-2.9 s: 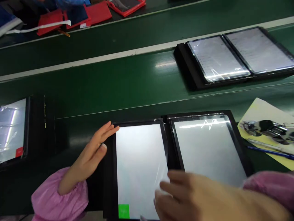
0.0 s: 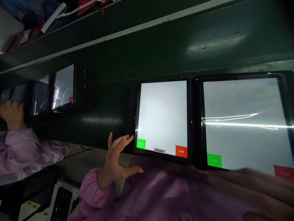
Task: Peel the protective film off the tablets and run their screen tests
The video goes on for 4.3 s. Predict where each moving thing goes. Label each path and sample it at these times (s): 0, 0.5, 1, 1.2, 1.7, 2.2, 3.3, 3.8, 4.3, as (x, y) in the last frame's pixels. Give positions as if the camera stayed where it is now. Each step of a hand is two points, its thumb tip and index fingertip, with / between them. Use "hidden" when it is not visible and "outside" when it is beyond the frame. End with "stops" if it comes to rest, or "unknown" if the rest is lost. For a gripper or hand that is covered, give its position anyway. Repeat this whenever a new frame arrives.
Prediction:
black tray with two tablets: (197, 122) (197, 122) (197, 122) (193, 125) (183, 120) (182, 115) (188, 127) stops
left hand: (144, 168)/(125, 138) (142, 157)/(133, 130) (137, 139)/(131, 112) (127, 71)/(132, 72) (124, 75)/(131, 84) (127, 82)/(132, 86) (123, 93)/(123, 88) (133, 142)/(122, 123) (126, 134)/(117, 116)

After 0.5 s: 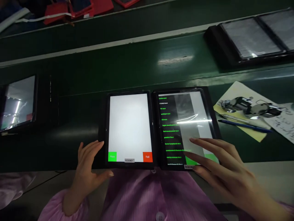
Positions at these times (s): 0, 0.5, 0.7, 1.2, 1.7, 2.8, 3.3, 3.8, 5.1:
black tray with two tablets: (155, 129) (155, 129) (155, 131) (147, 127) (147, 123) (148, 134) stops
left hand: (113, 170)/(102, 144) (104, 153)/(98, 126) (92, 87)/(100, 86) (91, 90)/(100, 96) (95, 95)/(102, 99) (90, 107)/(92, 102) (105, 155)/(93, 137) (95, 149)/(86, 131) (109, 109)/(110, 105)
right hand: (200, 161)/(191, 152) (219, 101)/(209, 95) (211, 71)/(194, 79) (191, 73)/(183, 85) (190, 78)/(184, 84) unknown

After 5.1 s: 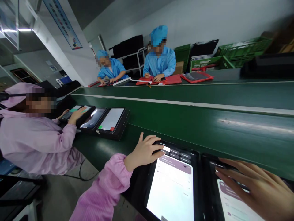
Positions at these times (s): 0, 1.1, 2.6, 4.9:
black tray with two tablets: (202, 190) (206, 212) (209, 120) (276, 135)
left hand: (164, 153)/(165, 150) (171, 152)/(164, 134) (166, 111)/(165, 112) unknown
right hand: (225, 176)/(213, 170) (293, 200)/outside (293, 129)/(258, 130) outside/(293, 190)

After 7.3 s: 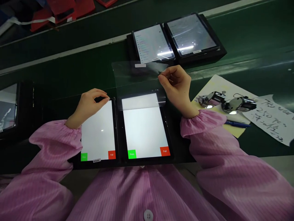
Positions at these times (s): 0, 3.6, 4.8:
clear protective film: (140, 85) (149, 124) (149, 124)
clear protective film: (98, 130) (78, 130) (90, 80)
left hand: (108, 99)/(109, 99) (55, 117)/(51, 126) (81, 106)/(84, 99)
right hand: (159, 75)/(161, 76) (108, 122)/(94, 114) (93, 72)/(96, 73)

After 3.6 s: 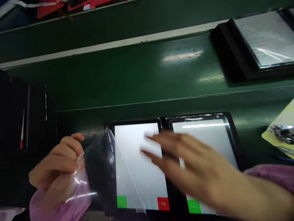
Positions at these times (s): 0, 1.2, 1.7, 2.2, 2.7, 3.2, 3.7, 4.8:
black tray with two tablets: (174, 166) (174, 166) (174, 166) (174, 166) (174, 166) (174, 166) (174, 166) (157, 161)
clear protective film: (110, 172) (131, 98) (134, 87) (132, 109) (130, 148) (130, 147) (138, 180) (138, 180)
left hand: (83, 164)/(74, 173) (108, 128)/(109, 116) (109, 126)/(113, 120) (107, 126)/(112, 120) (100, 166)/(100, 148) (134, 214)/(123, 196) (123, 219)/(116, 207) (110, 124)/(106, 112)
right hand: (158, 164)/(139, 153) (149, 91)/(150, 92) (153, 85)/(161, 87) (164, 128)/(158, 118) (155, 170)/(147, 154) (159, 168)/(147, 152) outside (225, 104)/(199, 104)

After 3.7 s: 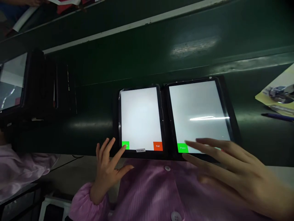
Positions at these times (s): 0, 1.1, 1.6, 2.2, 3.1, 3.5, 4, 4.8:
black tray with two tablets: (168, 118) (160, 123) (166, 124) (161, 117) (165, 123) (168, 123) (166, 125) (166, 125)
left hand: (130, 162)/(125, 148) (121, 85)/(118, 80) (122, 82)/(121, 82) (120, 87)/(121, 88) (112, 84)/(115, 82) (121, 137)/(112, 122) (110, 133)/(104, 123) (125, 103)/(127, 99)
right hand: (196, 170)/(181, 156) (218, 59)/(199, 70) (222, 59)/(202, 78) (220, 62)/(215, 69) (237, 56)/(226, 66) (220, 148)/(209, 144) (208, 156)/(198, 152) (179, 94)/(180, 97)

